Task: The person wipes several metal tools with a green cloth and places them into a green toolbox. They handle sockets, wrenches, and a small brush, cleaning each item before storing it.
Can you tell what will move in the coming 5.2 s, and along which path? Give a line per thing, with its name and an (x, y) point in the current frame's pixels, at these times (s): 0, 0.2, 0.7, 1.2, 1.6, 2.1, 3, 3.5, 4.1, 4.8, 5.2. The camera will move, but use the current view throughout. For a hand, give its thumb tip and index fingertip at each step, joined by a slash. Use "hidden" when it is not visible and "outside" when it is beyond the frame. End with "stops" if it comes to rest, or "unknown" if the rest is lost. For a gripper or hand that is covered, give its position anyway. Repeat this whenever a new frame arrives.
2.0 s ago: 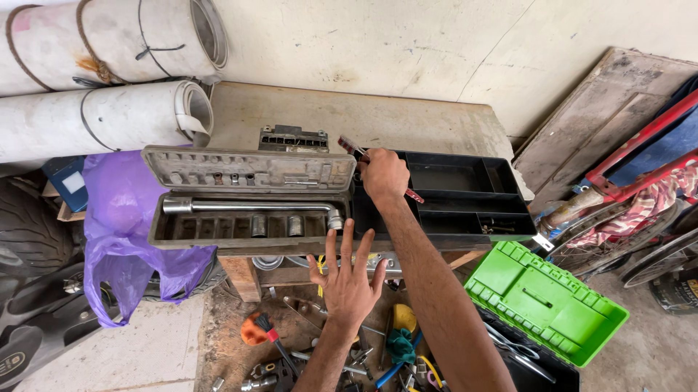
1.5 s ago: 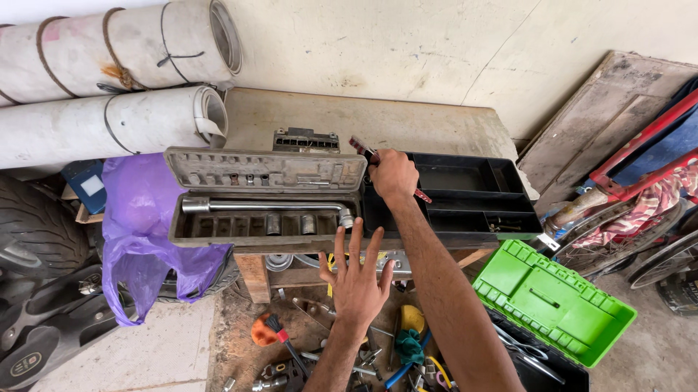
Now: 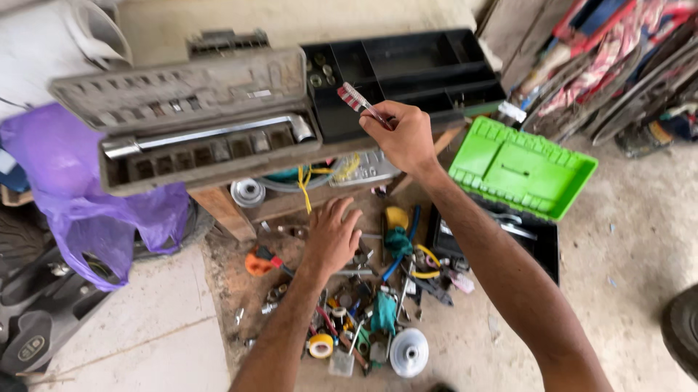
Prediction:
red toothbrush: (376, 115) (389, 167) (375, 255) (369, 272) (358, 269) (372, 263) (533, 289) (675, 336) (660, 331) (680, 326) outside
metal socket: hidden hidden hidden hidden hidden hidden (494, 281) (602, 289) (612, 301) (588, 314) (586, 316)
left hand: (358, 234)/(357, 214) (356, 251)/(356, 233) (340, 277)/(344, 260) (335, 287)/(336, 269) (332, 294)/(333, 275) (343, 287)/(343, 267) (497, 282)/(492, 266) (608, 312)/(612, 277) (618, 324)/(622, 288) (589, 332)/(597, 305) (595, 315)/(581, 309)
right hand: (364, 121)/(367, 117) (376, 173)/(379, 168) (370, 260)/(374, 256) (366, 274)/(368, 270) (349, 273)/(357, 268) (361, 270)/(367, 270) (512, 279)/(503, 283) (681, 336)/(645, 313) (661, 337)/(639, 313) (652, 330)/(638, 314) (690, 355)/(678, 341)

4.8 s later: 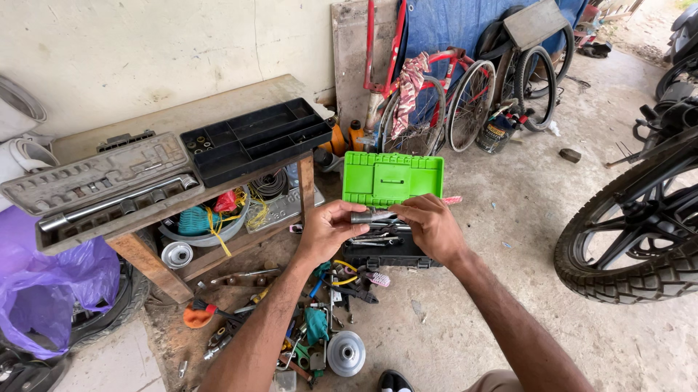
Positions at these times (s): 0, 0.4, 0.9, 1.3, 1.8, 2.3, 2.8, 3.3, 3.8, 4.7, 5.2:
red toothbrush: (417, 208) (423, 199) (401, 223) (406, 234) (413, 226) (396, 217) (401, 211) (394, 219) (396, 215) (376, 211) (359, 221)
metal socket: (361, 217) (362, 219) (358, 209) (364, 215) (358, 213) (361, 218) (349, 214) (345, 216) (345, 217) (319, 232) (306, 242)
left hand: (365, 228)/(364, 210) (359, 214)/(365, 219) (362, 211)/(364, 203) (367, 223)/(368, 208) (363, 223)/(355, 203) (364, 228)/(363, 210) (359, 225)/(359, 208) (358, 223)/(355, 207) (353, 224)/(347, 206) (328, 240)/(327, 221) (312, 254)/(310, 237)
right hand: (408, 218)/(392, 209) (411, 217)/(390, 208) (393, 224)/(387, 215) (396, 226)/(388, 237) (408, 214)/(400, 221) (385, 217)/(381, 210) (390, 211)/(384, 206) (379, 225)/(372, 217) (380, 220)/(373, 211) (362, 224)/(346, 214) (343, 239)/(327, 229)

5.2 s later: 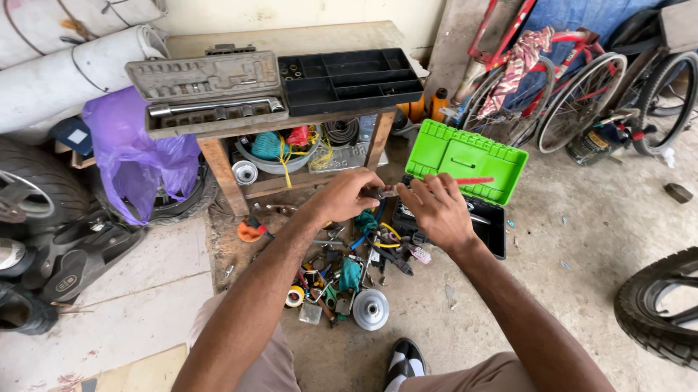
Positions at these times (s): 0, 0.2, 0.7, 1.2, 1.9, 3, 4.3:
red toothbrush: (438, 186) (432, 196) (429, 196) (417, 174) (313, 145) (195, 92) (200, 103)
metal socket: (375, 193) (371, 189) (370, 175) (349, 158) (285, 127) hidden hidden
left hand: (378, 206)/(380, 188) (374, 199)/(377, 184) (372, 181)/(377, 169) (349, 167)/(355, 155) (282, 136)/(280, 127) (189, 122)/(158, 113) (198, 122)/(167, 115)
right hand: (415, 200)/(403, 185) (406, 198)/(403, 188) (405, 189)/(404, 182) (400, 166)/(402, 159) (301, 129)/(299, 127) (185, 102)/(196, 101) (194, 112)/(202, 110)

